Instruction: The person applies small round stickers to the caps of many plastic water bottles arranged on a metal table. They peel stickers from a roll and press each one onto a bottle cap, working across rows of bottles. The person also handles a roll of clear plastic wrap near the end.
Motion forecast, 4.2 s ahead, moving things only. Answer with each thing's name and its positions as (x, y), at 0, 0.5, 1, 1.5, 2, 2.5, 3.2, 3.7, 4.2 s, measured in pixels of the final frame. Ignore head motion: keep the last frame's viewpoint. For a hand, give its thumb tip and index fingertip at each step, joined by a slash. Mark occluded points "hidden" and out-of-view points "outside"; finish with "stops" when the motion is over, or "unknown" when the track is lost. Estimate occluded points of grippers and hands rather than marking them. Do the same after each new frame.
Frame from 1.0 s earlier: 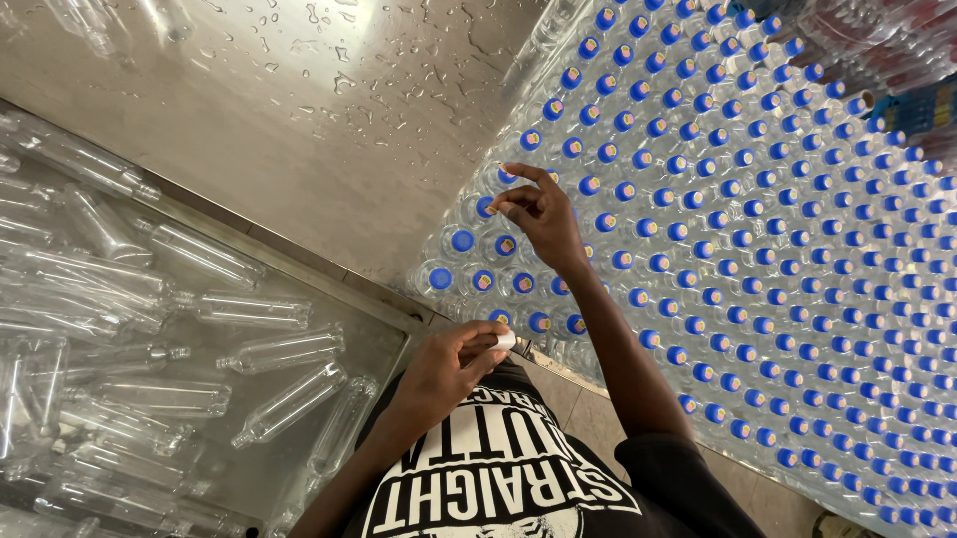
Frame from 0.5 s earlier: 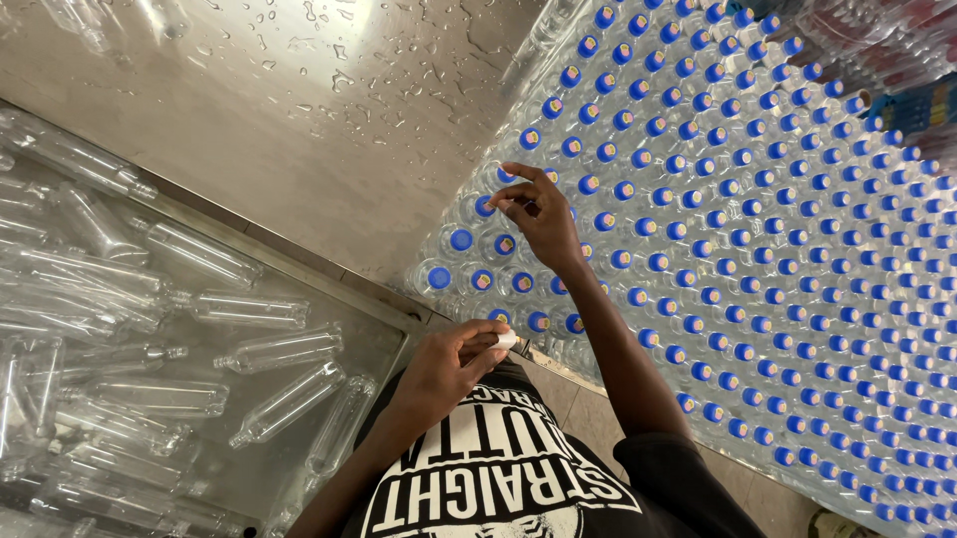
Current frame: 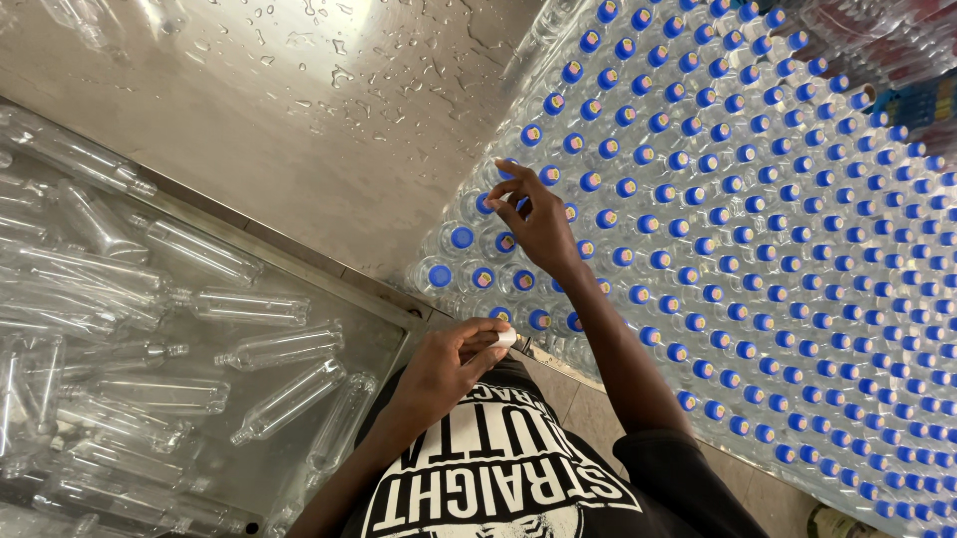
white sticker backing strip: (505, 338) (506, 338) (505, 338) (500, 344) (500, 346) (499, 344) (485, 331) (507, 320) (519, 343)
small round orange sticker: (498, 163) (488, 169) (492, 168) (467, 239) stops
left hand: (503, 350)/(508, 323) (503, 348)/(508, 321) (503, 350)/(509, 323) (497, 352)/(504, 328) (497, 355)/(502, 329) (495, 356)/(500, 330) (491, 344)/(487, 299) (494, 342)/(504, 300) (510, 358)/(517, 316)
right hand: (494, 204)/(498, 164) (490, 199)/(487, 171) (489, 193)/(491, 170) (477, 231)/(471, 230) (469, 232)/(465, 227) (457, 238)/(463, 222) (485, 231)/(479, 222) (511, 353)/(509, 340) (523, 352)/(522, 337)

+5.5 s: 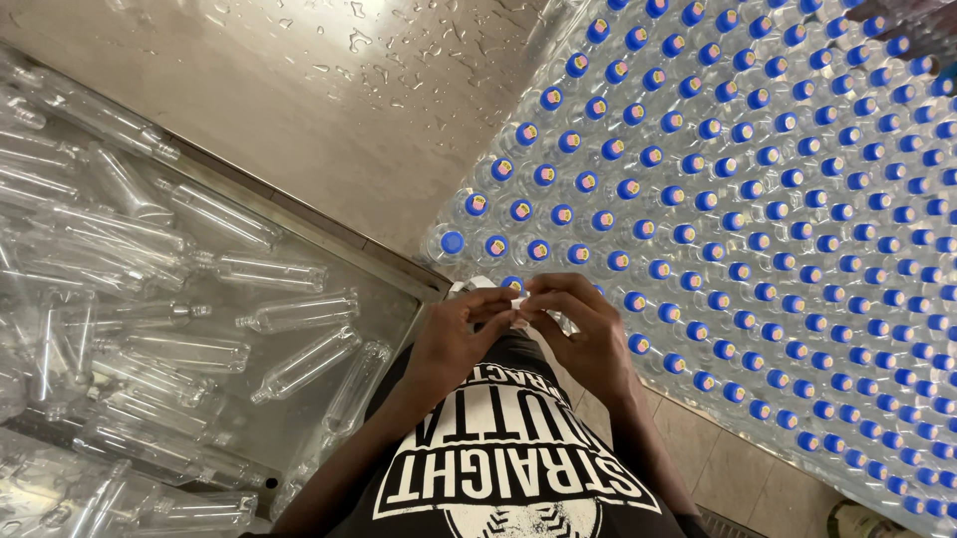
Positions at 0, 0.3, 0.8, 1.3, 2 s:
white sticker backing strip: (519, 302) (496, 335) (493, 346) (500, 344) (430, 465)
small round orange sticker: hidden (478, 260) (455, 245) (455, 244) (281, 408)
left hand: (518, 316)/(522, 290) (488, 342)/(488, 312) (487, 349)/(492, 316) (495, 347)/(502, 317) (405, 465)/(426, 447)
right hand: (523, 309)/(524, 308) (480, 265)/(482, 258) (458, 243)/(458, 241) (452, 246)/(458, 228) (318, 412)/(306, 420)

